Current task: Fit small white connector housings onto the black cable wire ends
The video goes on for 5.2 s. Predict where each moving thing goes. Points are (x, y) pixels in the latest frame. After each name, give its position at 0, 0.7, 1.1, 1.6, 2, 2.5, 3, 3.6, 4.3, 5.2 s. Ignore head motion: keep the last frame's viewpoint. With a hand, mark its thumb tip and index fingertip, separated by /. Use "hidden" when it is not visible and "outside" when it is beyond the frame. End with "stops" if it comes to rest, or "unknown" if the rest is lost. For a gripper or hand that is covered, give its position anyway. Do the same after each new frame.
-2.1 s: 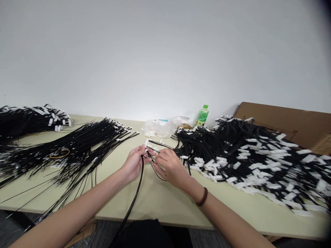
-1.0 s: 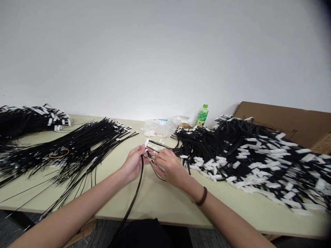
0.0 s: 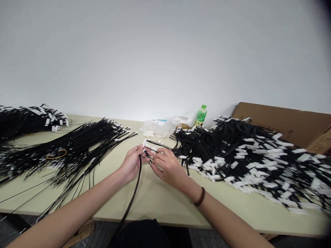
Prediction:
right hand: (153, 164)/(153, 166) (155, 160)/(153, 161) (154, 162)/(151, 162) (153, 161)/(152, 162) (156, 157)/(155, 159) (155, 160)/(154, 162) (162, 152)/(166, 156) (172, 147)/(170, 147) (155, 160)/(152, 160) (154, 163)/(152, 165)

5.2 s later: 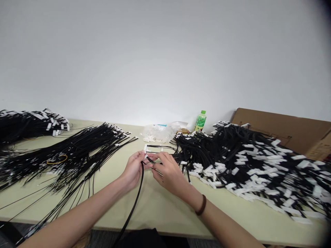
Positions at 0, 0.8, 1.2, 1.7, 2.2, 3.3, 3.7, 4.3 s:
left hand: (147, 152)/(150, 154) (140, 150)/(143, 152) (141, 150)/(144, 152) (144, 150)/(147, 153) (149, 151)/(153, 155) (149, 153)/(152, 156) (144, 151)/(148, 154) (140, 150)/(142, 153)
right hand: (155, 168)/(153, 171) (164, 161)/(170, 166) (171, 154)/(174, 162) (155, 167)/(154, 168) (148, 171)/(145, 170) (148, 172)/(145, 171) (157, 168)/(151, 167) (196, 137)/(197, 138)

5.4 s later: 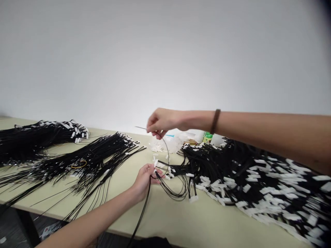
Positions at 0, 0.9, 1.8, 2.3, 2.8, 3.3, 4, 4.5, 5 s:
right hand: (147, 133)/(149, 136) (165, 171)/(164, 173) (164, 173)/(164, 176) (167, 172)/(167, 175) (195, 157)/(192, 156) (197, 155)/(194, 153) (183, 165)/(180, 164) (176, 170)/(173, 170) (174, 173)/(170, 173)

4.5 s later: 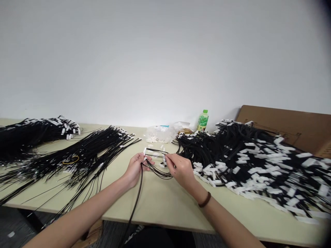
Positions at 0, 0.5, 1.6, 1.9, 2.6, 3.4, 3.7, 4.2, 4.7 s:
left hand: (146, 154)/(147, 157) (147, 155)/(149, 158) (151, 155)/(154, 157) (151, 156)/(155, 157) (151, 155)/(154, 157) (151, 156)/(155, 158) (152, 155)/(155, 158) (151, 155)/(155, 157) (151, 156)/(151, 157)
right hand: (168, 158)/(165, 159) (166, 161)/(163, 161) (156, 159)/(157, 165) (157, 159)/(157, 165) (156, 157)/(157, 164) (157, 158)/(158, 165) (156, 159)/(158, 166) (155, 159)/(158, 168) (150, 167)/(149, 172)

